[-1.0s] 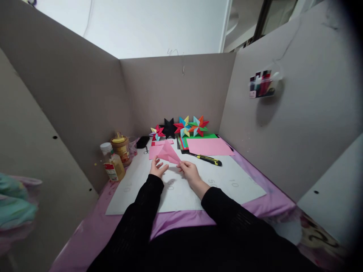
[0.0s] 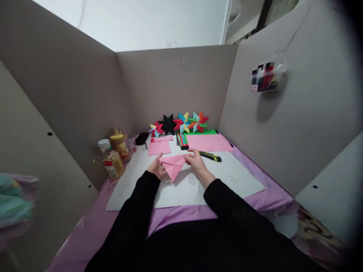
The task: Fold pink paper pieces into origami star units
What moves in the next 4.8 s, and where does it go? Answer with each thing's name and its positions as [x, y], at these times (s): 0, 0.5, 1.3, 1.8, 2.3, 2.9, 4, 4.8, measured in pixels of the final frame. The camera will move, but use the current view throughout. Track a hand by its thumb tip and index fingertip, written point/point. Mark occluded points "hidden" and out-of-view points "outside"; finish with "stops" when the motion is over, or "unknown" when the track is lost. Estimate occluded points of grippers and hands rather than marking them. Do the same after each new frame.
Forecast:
folded pink origami paper: [173, 165] [170, 164] [173, 162] [173, 164] [175, 160] [174, 157] [178, 154] [172, 157]
left hand: [162, 159]/[164, 153] [166, 162]/[161, 154] [168, 168]/[168, 158] [170, 165]/[169, 159] [171, 167]/[171, 161] [168, 165]/[169, 161] [167, 161]/[163, 162] [169, 163]/[167, 163]
right hand: [185, 156]/[188, 151] [176, 165]/[174, 163] [180, 165]/[177, 162] [179, 165]/[176, 161] [177, 165]/[176, 161] [178, 162]/[178, 160] [182, 157]/[185, 159] [177, 162]/[177, 161]

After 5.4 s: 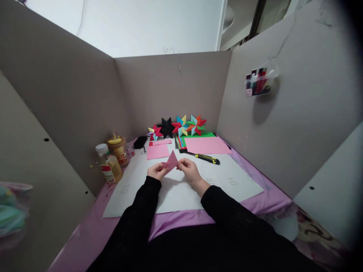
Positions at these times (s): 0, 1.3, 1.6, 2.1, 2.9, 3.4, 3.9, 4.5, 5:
folded pink origami paper: [171, 162] [171, 165] [173, 163] [175, 160] [172, 161] [172, 165] [171, 170] [173, 161] [173, 160]

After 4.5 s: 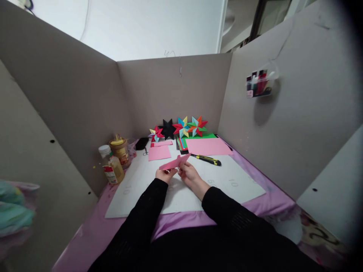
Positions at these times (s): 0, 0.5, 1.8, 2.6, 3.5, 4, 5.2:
left hand: [177, 169]/[174, 167] [174, 166]/[172, 168] [173, 171]/[170, 167] [176, 170]/[173, 170] [175, 170]/[172, 173] [174, 169]/[173, 172] [176, 170]/[171, 175]
right hand: [180, 163]/[181, 163] [178, 165]/[180, 168] [183, 162]/[183, 164] [176, 167]/[178, 171] [175, 169]/[177, 173] [175, 169]/[178, 173] [177, 167]/[180, 171]

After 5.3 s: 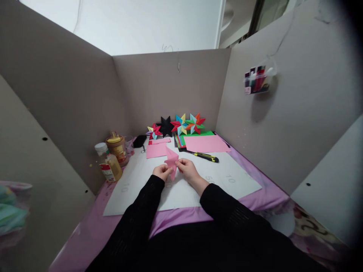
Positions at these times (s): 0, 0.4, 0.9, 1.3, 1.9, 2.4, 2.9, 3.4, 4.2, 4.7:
folded pink origami paper: [172, 160] [173, 162] [171, 159] [174, 165] [172, 162] [172, 165] [173, 167] [173, 170] [172, 171] [166, 169]
left hand: [174, 168]/[169, 172] [176, 170]/[170, 174] [174, 167]/[169, 172] [173, 169]/[169, 168] [172, 167]/[170, 168] [173, 167]/[166, 168] [174, 168]/[167, 166] [172, 165]/[169, 169] [173, 167]/[171, 170] [167, 164]/[165, 166]
right hand: [176, 162]/[179, 167] [180, 159]/[180, 162] [173, 166]/[174, 167] [174, 167]/[173, 165] [172, 168]/[172, 167] [175, 165]/[176, 166] [178, 161]/[179, 165] [175, 166]/[178, 170] [174, 166]/[177, 170] [171, 171]/[174, 174]

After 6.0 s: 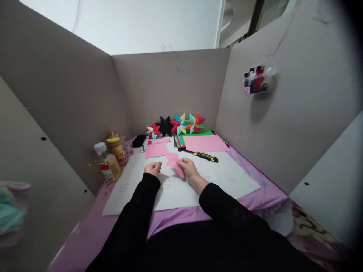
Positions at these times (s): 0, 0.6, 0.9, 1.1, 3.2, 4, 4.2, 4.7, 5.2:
folded pink origami paper: [175, 163] [173, 173] [172, 172] [166, 168] [160, 161] [165, 165] [165, 164] [171, 162] [171, 163]
left hand: [162, 162]/[161, 169] [172, 168]/[171, 171] [170, 167]/[170, 168] [166, 163]/[164, 165] [159, 160]/[159, 166] [160, 160]/[156, 156] [159, 160]/[156, 157] [163, 163]/[160, 157] [160, 161]/[160, 164]
right hand: [177, 162]/[180, 166] [174, 165]/[176, 168] [173, 165]/[175, 169] [171, 169]/[173, 173] [176, 164]/[176, 164] [175, 164]/[175, 166] [173, 171]/[171, 159] [179, 159]/[180, 165] [176, 163]/[178, 165]

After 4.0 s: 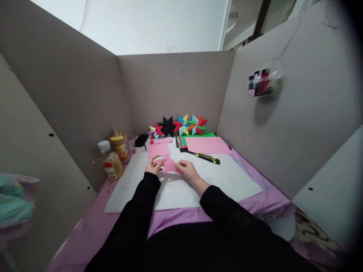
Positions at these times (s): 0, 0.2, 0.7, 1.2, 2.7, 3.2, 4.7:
folded pink origami paper: [167, 165] [167, 164] [173, 162] [173, 163] [173, 157] [171, 157] [171, 164]
left hand: [162, 159]/[159, 156] [161, 160]/[158, 157] [165, 163]/[162, 157] [162, 160]/[162, 163] [157, 160]/[156, 166] [162, 160]/[161, 165] [170, 164]/[164, 161]
right hand: [177, 165]/[177, 166] [175, 171]/[173, 159] [181, 159]/[182, 166] [178, 163]/[180, 165] [180, 161]/[183, 166] [179, 161]/[183, 167] [174, 170]/[173, 166]

